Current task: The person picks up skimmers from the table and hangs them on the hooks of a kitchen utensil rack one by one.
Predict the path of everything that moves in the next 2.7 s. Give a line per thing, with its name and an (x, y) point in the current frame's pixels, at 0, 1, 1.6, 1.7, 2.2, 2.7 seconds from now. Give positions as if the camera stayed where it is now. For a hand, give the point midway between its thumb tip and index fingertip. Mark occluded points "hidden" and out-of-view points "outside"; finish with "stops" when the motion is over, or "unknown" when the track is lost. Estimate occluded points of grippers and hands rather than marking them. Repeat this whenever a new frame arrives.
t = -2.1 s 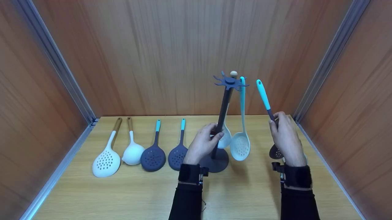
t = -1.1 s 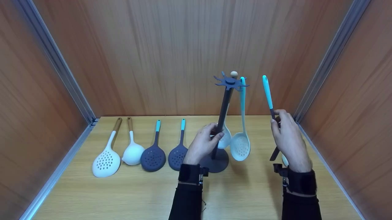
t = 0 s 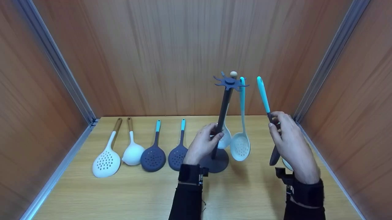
black skimmer with turquoise handle: (271, 119) (267, 122) (265, 123) (264, 123) (262, 123) (258, 123)
right hand: (267, 120) (262, 123) (259, 122) (259, 122) (258, 122) (254, 123)

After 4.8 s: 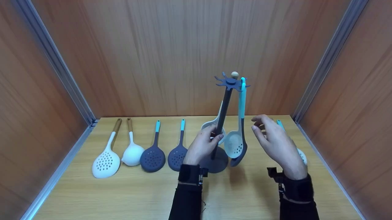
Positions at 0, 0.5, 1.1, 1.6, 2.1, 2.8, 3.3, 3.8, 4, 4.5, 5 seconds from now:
right hand: (249, 124) (259, 118) (266, 116) (270, 120) (271, 125) (271, 133) (272, 137) (275, 140) stops

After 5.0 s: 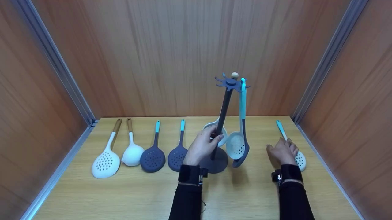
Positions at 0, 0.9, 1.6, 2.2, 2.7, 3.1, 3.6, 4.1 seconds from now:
white skimmer with turquoise handle: (290, 145) (275, 146) (270, 147) (273, 143) (276, 138) (274, 134) (276, 127) (278, 122)
right hand: (273, 142) (264, 141) (261, 144) (264, 139) (266, 136) (268, 132) (270, 126) (272, 121)

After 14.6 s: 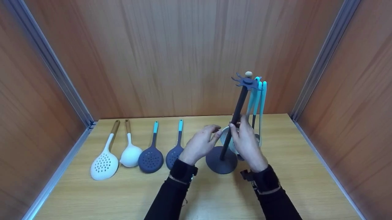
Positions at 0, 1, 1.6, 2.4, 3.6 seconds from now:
black skimmer with turquoise handle: (178, 145) (178, 145) (179, 144) (179, 145) (178, 125)
left hand: (218, 130) (183, 133) (178, 138) (176, 141) (176, 127)

